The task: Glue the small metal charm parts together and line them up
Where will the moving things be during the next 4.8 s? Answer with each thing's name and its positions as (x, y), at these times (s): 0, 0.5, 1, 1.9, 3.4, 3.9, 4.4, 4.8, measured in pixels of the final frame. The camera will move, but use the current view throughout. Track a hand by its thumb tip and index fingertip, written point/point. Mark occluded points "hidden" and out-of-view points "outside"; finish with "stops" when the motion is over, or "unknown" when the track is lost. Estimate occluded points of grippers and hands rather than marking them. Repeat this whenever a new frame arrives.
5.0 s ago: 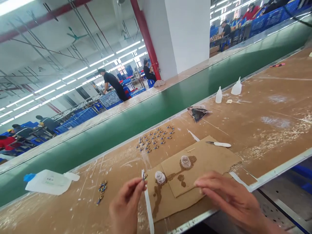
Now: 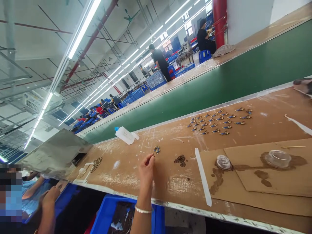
small metal charm: (154, 154) (183, 168) (261, 150) (292, 145) (189, 171) (189, 175) stops
left hand: (155, 156)/(155, 155) (183, 172)/(177, 168) (267, 152)/(247, 150) (300, 145)/(278, 147) (192, 172)/(183, 172) (190, 176)/(183, 176) (193, 174)/(187, 176) (193, 174)/(187, 176)

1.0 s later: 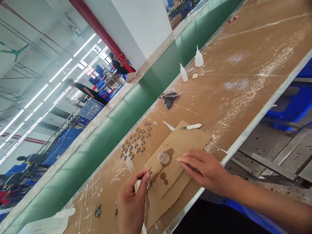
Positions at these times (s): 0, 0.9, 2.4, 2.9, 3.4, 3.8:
small metal charm: (150, 172) (161, 156) outside (128, 233) (129, 230) (129, 230)
left hand: (148, 176)/(146, 175) (160, 157)/(158, 160) outside outside (128, 231)/outside (129, 230)/(128, 233)
right hand: (184, 164)/(178, 163) (186, 159)/(182, 159) (186, 170)/(181, 164) unknown

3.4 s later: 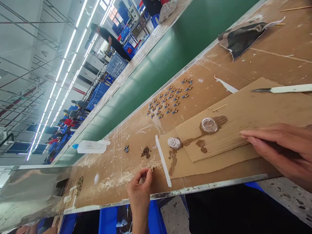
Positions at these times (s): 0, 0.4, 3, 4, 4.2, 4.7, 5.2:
small metal charm: (152, 169) (152, 169) (165, 182) hidden hidden hidden hidden
tiny dark metal cap: (153, 169) (153, 169) (166, 180) hidden hidden hidden hidden
left hand: (151, 170)/(150, 172) (152, 170)/(150, 171) (154, 176)/(153, 172) (140, 142)/(142, 143) (139, 160)/(142, 159) (138, 159)/(142, 158) (150, 175)/(154, 172)

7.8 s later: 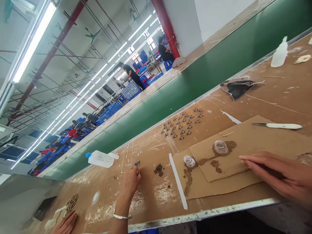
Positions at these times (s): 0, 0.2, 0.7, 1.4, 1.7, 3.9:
white-handled craft knife: (279, 125) (279, 125) (279, 125) (279, 125) (279, 125) (236, 216)
small metal charm: hidden (135, 174) (138, 179) (194, 157) (205, 145) outside
left hand: (137, 175)/(139, 176) (137, 175)/(136, 179) (140, 182)/(137, 181) (196, 159)/(186, 157) (208, 144)/(198, 145) outside/(198, 233)
right hand: (251, 166)/(240, 159) (255, 164)/(244, 160) (258, 164)/(245, 161) (256, 159)/(245, 155) (260, 157)/(250, 154) (244, 222)/(233, 221)

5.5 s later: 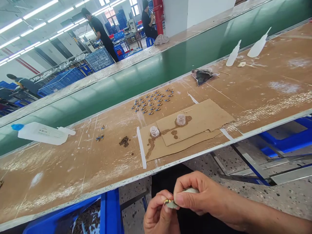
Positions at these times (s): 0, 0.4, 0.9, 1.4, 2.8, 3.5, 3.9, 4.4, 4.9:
white-handled craft knife: (186, 193) (187, 194) (189, 195) (178, 196) (191, 193) (193, 191) (189, 191) (176, 184) (183, 180)
small metal charm: hidden hidden hidden (166, 196) (164, 198) (161, 197) (158, 195) (151, 190) (153, 186)
right hand: (173, 202)/(181, 209) (173, 204)/(182, 210) (176, 208)/(184, 212) (174, 195)/(181, 205) (177, 201)/(181, 203) (174, 201)/(181, 204) (170, 198)/(177, 205) (173, 179)/(179, 187) (168, 175)/(165, 177)

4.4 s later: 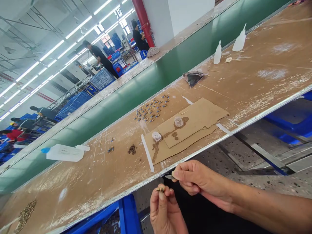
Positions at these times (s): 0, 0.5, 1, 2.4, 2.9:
white-handled craft knife: (174, 177) (180, 174) (185, 180) (212, 108) (212, 108)
small metal charm: (160, 190) (162, 187) (163, 185) (180, 114) (183, 112)
left hand: (160, 194)/(155, 190) (161, 190)/(159, 187) (162, 189)/(158, 186) (181, 114)/(176, 118) (185, 112)/(180, 116)
right hand: (172, 174)/(181, 183) (169, 172)/(168, 175) (181, 183)/(171, 181) (207, 106)/(203, 108) (208, 106)/(205, 108)

